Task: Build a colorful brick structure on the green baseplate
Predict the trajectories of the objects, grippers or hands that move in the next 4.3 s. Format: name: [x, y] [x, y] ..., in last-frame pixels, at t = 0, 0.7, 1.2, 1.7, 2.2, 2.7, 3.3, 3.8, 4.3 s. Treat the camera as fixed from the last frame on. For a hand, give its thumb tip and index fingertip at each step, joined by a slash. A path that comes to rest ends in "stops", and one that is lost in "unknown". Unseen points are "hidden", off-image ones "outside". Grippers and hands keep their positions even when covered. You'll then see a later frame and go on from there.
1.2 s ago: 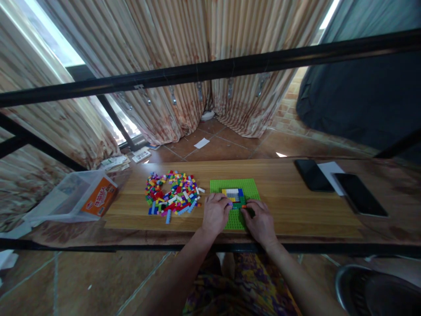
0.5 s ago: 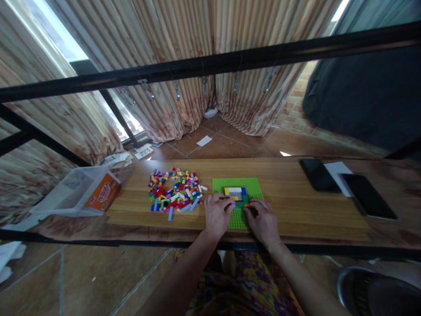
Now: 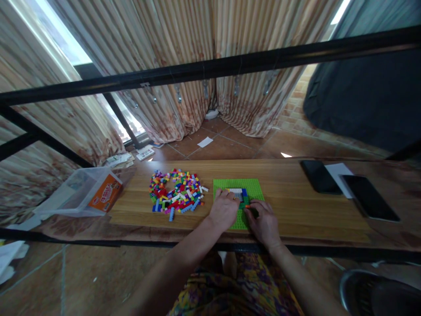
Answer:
left hand: [235, 207]/[236, 208] [234, 207]/[237, 205] [234, 207]/[235, 205] [235, 208]/[235, 208] [212, 210]/[214, 194] [144, 203]/[139, 198] [142, 200]/[144, 195] stops
right hand: [247, 210]/[247, 209] [246, 209]/[248, 209] [246, 209]/[247, 208] [246, 209]/[248, 209] [250, 207]/[249, 206] [229, 180]/[229, 178] [223, 186]/[228, 179] [210, 189]/[209, 186] [193, 210]/[193, 211]

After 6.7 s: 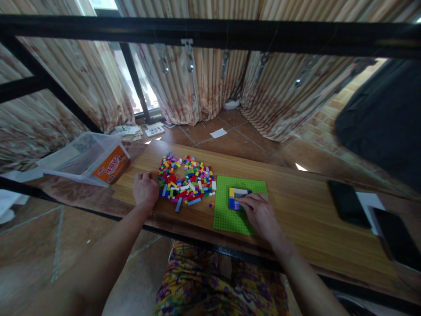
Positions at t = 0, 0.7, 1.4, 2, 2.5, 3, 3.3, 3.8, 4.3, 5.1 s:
right hand: [240, 203]/[236, 204] [242, 202]/[234, 203] [242, 204]/[235, 208] [256, 208]/[241, 203] [253, 216]/[238, 206] [251, 212]/[238, 205] [244, 208]/[237, 203] [242, 210]/[237, 212] [231, 230]/[224, 223] [181, 220]/[178, 214]

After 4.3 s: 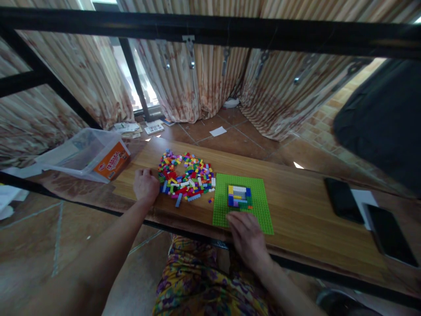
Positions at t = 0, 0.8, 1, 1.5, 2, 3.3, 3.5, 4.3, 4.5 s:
long red brick: hidden hidden hidden hidden hidden [210, 200] [208, 199] [212, 237] [216, 243]
left hand: [151, 176]/[152, 171] [150, 178]/[152, 173] [150, 177]/[152, 173] [150, 177]/[152, 172] [151, 177]/[152, 172] [149, 174]/[151, 171] [146, 173]/[146, 169] [212, 230]/[210, 245] [211, 223]/[209, 235]
right hand: [230, 225]/[223, 218] [180, 216]/[178, 210] [171, 214]/[170, 209] [198, 200]/[194, 196] [199, 200]/[200, 197] [209, 192]/[206, 191] [212, 190]/[210, 189] [212, 231]/[213, 238] [223, 232]/[220, 233]

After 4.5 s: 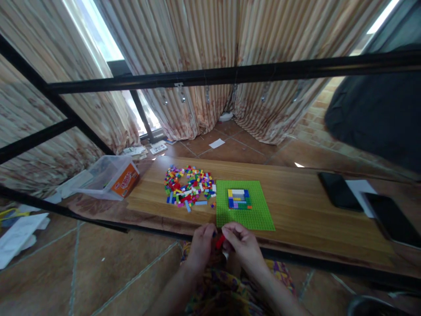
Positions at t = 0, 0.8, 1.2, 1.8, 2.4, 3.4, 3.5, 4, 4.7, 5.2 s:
long red brick: [220, 241] [257, 209] [256, 209] [201, 211] [205, 205] stops
left hand: [214, 224]/[214, 236] [203, 196]/[207, 190] [202, 198]/[205, 191] [196, 216]/[197, 211] [200, 207]/[202, 210] [201, 209]/[203, 210] [201, 209]/[203, 210] [201, 208]/[203, 211] [235, 190]/[234, 183] [244, 195]/[247, 184]
right hand: [224, 228]/[223, 231] [261, 212]/[261, 210] [260, 213]/[258, 212] [208, 211]/[206, 214] [280, 227]/[279, 225] [291, 228]/[291, 225] [291, 228]/[291, 225] [291, 222]/[288, 219] [265, 194]/[260, 193] [250, 189]/[247, 191]

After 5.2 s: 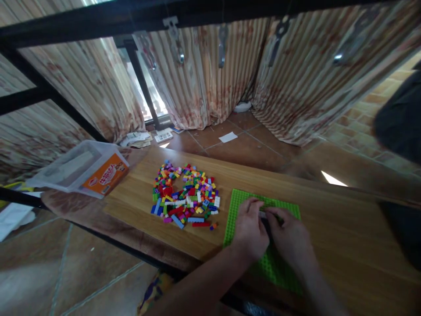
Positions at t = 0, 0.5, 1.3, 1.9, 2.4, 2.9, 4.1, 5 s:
small lime green brick: hidden hidden hidden hidden hidden [219, 193] [253, 208] [252, 205]
small yellow brick: hidden hidden hidden hidden hidden [219, 187] [256, 204] [257, 205]
left hand: [259, 219]/[266, 203] [246, 214]/[257, 202] [241, 209]/[251, 197] [192, 184]/[192, 179] [184, 183]/[189, 180] [217, 190]/[220, 182] [254, 213]/[260, 204] [256, 213]/[255, 208]
right hand: [269, 212]/[263, 211] [264, 209]/[263, 208] [260, 212]/[258, 210] [257, 210]/[256, 209] [257, 211]/[255, 209] [256, 207]/[252, 203] [256, 210]/[254, 206] [256, 209]/[257, 201]

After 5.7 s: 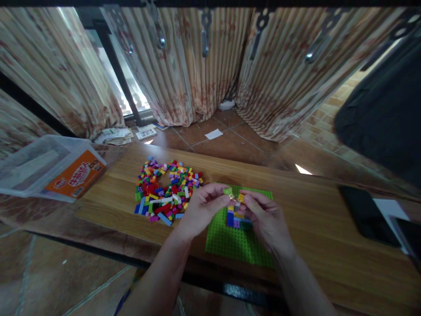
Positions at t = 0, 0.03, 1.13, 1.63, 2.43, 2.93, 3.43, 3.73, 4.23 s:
small lime green brick: [228, 190] [224, 188] [213, 191] [227, 198] [237, 210] [242, 212] stops
small yellow brick: [241, 197] [239, 198] [241, 215] hidden hidden hidden hidden hidden hidden
left hand: [233, 199]/[231, 192] [228, 195]/[227, 189] [217, 193]/[218, 187] [229, 198]/[232, 194] [230, 204]/[236, 206] [235, 209]/[240, 214] [237, 211]/[241, 219] stops
right hand: [244, 198]/[241, 194] [241, 199]/[238, 194] [226, 204]/[223, 192] [246, 202]/[245, 194] [241, 217]/[239, 209] [249, 208]/[245, 207] [247, 211]/[243, 211] stops

